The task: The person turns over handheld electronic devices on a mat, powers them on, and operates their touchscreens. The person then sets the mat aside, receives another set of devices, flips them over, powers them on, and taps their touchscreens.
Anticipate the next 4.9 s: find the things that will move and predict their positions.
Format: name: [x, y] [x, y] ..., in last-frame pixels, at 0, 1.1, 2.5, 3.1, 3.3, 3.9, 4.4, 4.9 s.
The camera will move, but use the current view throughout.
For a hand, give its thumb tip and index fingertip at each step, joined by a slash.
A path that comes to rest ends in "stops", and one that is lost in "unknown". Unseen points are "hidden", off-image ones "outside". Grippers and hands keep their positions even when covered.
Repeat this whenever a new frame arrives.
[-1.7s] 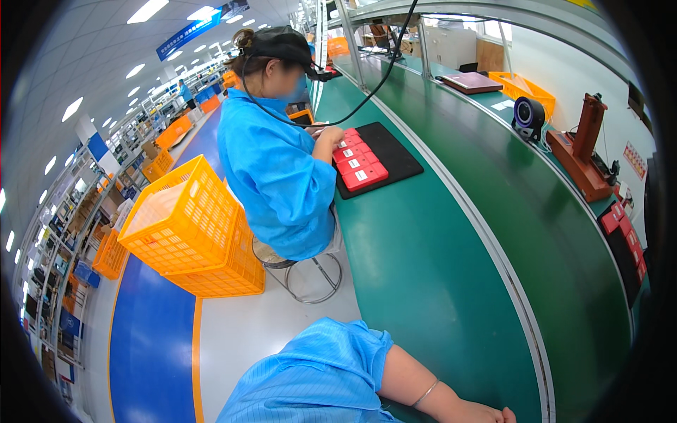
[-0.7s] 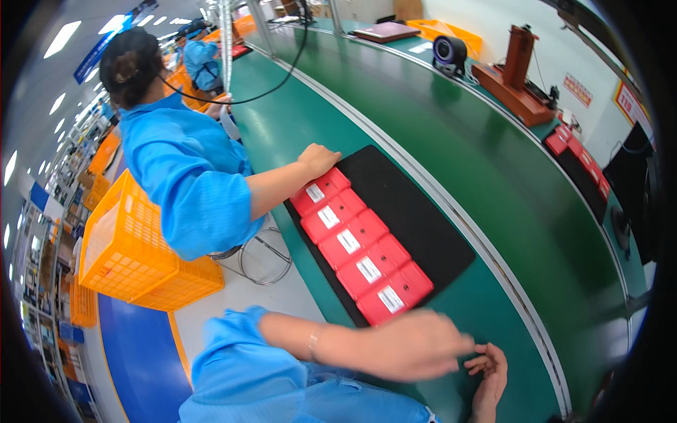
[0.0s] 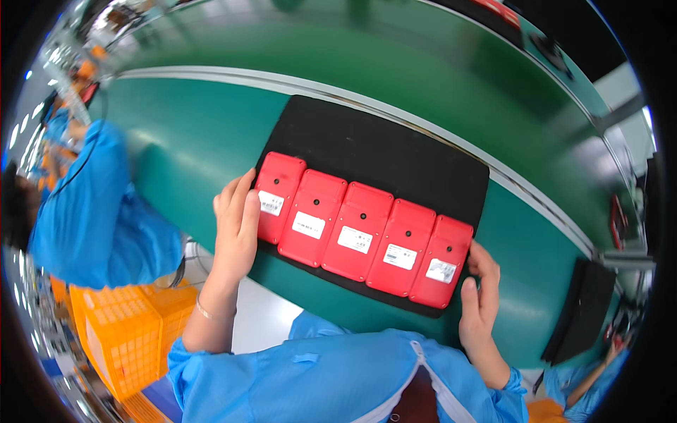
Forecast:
black foam mat: [372, 190] [352, 164] [367, 184] stops
red handheld terminal: [275, 197] [272, 195] [267, 188] [265, 178] [265, 177] [275, 176] [296, 103] [385, 109]
red handheld terminal: [442, 262] [409, 204] [434, 231] [439, 236] [440, 225] [428, 227] [449, 163] [473, 157]
left hand: [257, 197]/[253, 174] [267, 217]/[252, 171] [272, 219]/[255, 169] [273, 223]/[254, 165] [268, 223]/[251, 164] [271, 210]/[262, 151] [262, 96]/[306, 100] [363, 96]/[401, 112]
right hand: [468, 282]/[473, 251] [456, 267]/[466, 245] [416, 274]/[460, 237] [410, 284]/[462, 236] [426, 289]/[469, 240] [435, 270]/[473, 237] [497, 188]/[450, 164] [509, 180]/[464, 147]

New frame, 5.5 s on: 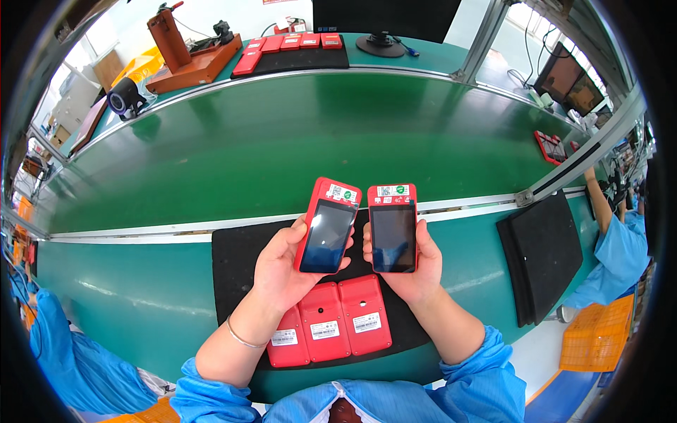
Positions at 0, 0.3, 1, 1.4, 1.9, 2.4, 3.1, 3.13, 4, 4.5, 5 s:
red handheld terminal: [328, 226] [326, 228] [325, 226] [325, 226] [328, 247] stops
red handheld terminal: [286, 334] [286, 334] [286, 334] [286, 334] [286, 334] [286, 334] [286, 334] [286, 334] [286, 334] [286, 334] [257, 318]
red handheld terminal: [324, 321] [324, 321] [324, 321] [324, 321] [324, 321] [310, 319] [313, 319] [314, 319] [328, 329] [328, 330] [328, 338]
red handheld terminal: [365, 314] [365, 314] [365, 314] [365, 314] [365, 314] [362, 311] [392, 315] [392, 314] [376, 320] [375, 323] [372, 331]
red handheld terminal: [392, 229] [389, 230] [387, 228] [385, 229] [380, 249] [380, 256] stops
left hand: [302, 224]/[330, 210] [301, 225]/[329, 211] [301, 225]/[327, 211] [301, 225]/[326, 211] [312, 271]/[304, 236] [322, 366]/[332, 325] [334, 345]/[298, 313] [332, 345]/[299, 313] [336, 350]/[310, 326] [338, 350]/[312, 329] [264, 341]/[240, 312]
right hand: [426, 218]/[379, 214] [423, 219]/[376, 215] [421, 219]/[375, 215] [421, 218]/[373, 216] [394, 280]/[399, 247] [351, 352]/[347, 321] [384, 334]/[405, 302] [384, 333]/[405, 301] [373, 332]/[389, 302] [370, 332]/[390, 302] [400, 325]/[415, 296]

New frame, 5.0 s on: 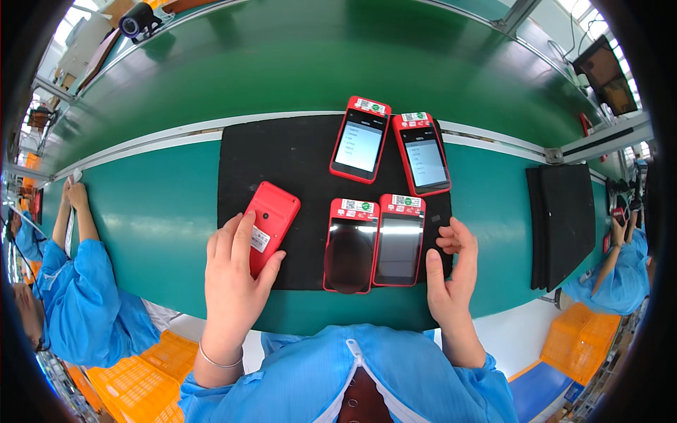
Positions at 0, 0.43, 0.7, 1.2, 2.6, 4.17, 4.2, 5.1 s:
red handheld terminal: [267, 227] [237, 222] [237, 220] [296, 236] [280, 238] stops
red handheld terminal: [399, 240] [399, 240] [399, 240] [403, 246] [385, 242] [381, 246] stops
left hand: [271, 255]/[247, 216] [261, 244]/[218, 219] [254, 246]/[217, 223] [307, 267]/[269, 235] [261, 269]/[250, 248] [367, 105]/[370, 104] [365, 107]/[369, 104] [321, 130]/[334, 109]
right hand: [430, 254]/[452, 221] [446, 264]/[458, 237] [443, 253]/[457, 227] [425, 260]/[432, 232] [409, 265]/[411, 232] [454, 167]/[456, 145] [454, 167]/[455, 145] [444, 161]/[441, 143]

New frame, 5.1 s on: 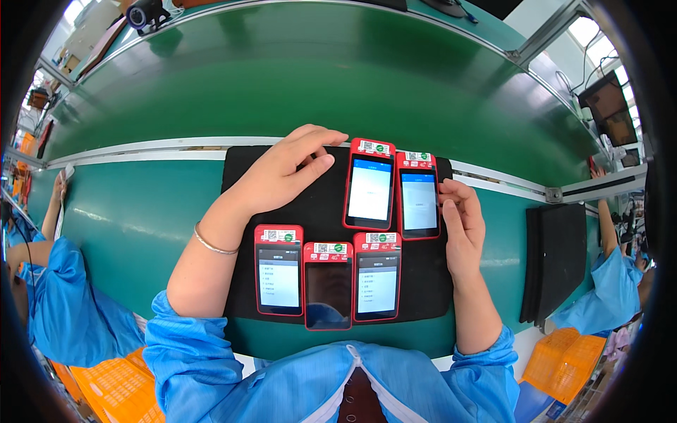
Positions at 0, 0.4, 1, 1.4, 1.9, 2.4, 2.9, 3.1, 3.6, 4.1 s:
left hand: [327, 162]/[342, 140] [321, 166]/[344, 152] [320, 164]/[339, 151] [319, 164]/[340, 152] [319, 165]/[339, 154] [318, 167]/[338, 161] [318, 167]/[339, 161] [318, 168]/[339, 162] [320, 167]/[342, 161] [316, 174]/[348, 163]

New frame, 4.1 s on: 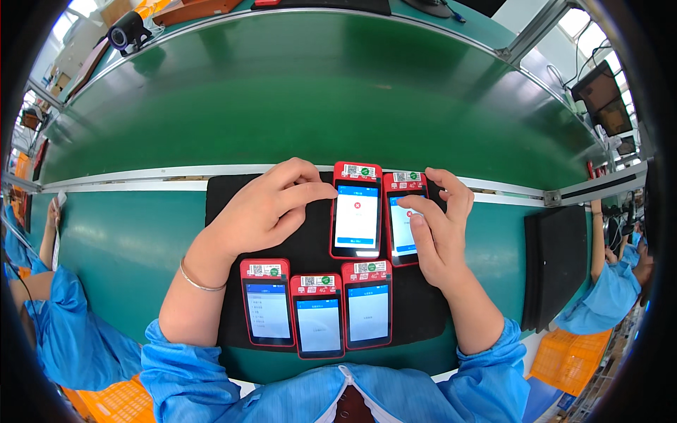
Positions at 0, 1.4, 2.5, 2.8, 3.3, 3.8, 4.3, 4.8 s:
red handheld terminal: [406, 219] [402, 203] [431, 220] [431, 220] [432, 219] [400, 203] stops
left hand: [296, 208]/[329, 196] [321, 217]/[330, 173] [338, 284]/[352, 204] [339, 281]/[355, 203] [341, 283]/[356, 202] [311, 268]/[309, 194] [299, 195]/[330, 179] [299, 199]/[333, 178]
right hand: [416, 217]/[407, 205] [406, 249]/[430, 179] [441, 272]/[458, 212] [441, 263]/[458, 214] [443, 266]/[460, 214] [420, 229]/[425, 184] [408, 210]/[403, 190] [402, 208]/[397, 185]

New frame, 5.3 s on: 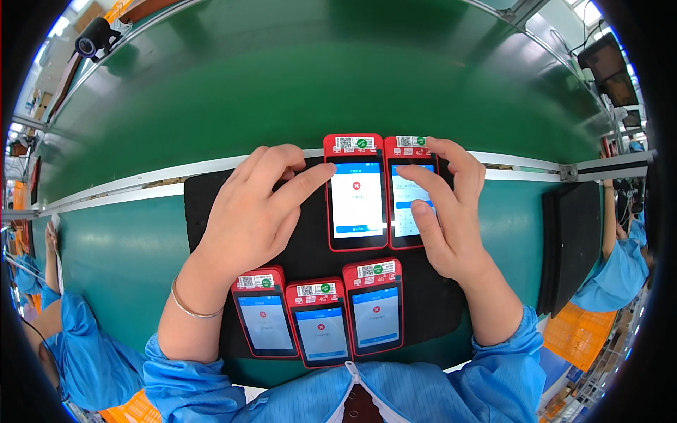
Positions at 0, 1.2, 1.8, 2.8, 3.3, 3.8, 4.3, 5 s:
left hand: [282, 199]/[322, 169] [316, 280]/[335, 242] [328, 276]/[331, 240] [318, 274]/[323, 239] [320, 271]/[323, 239] [323, 276]/[327, 242] [330, 272]/[334, 225] [336, 251]/[337, 202]

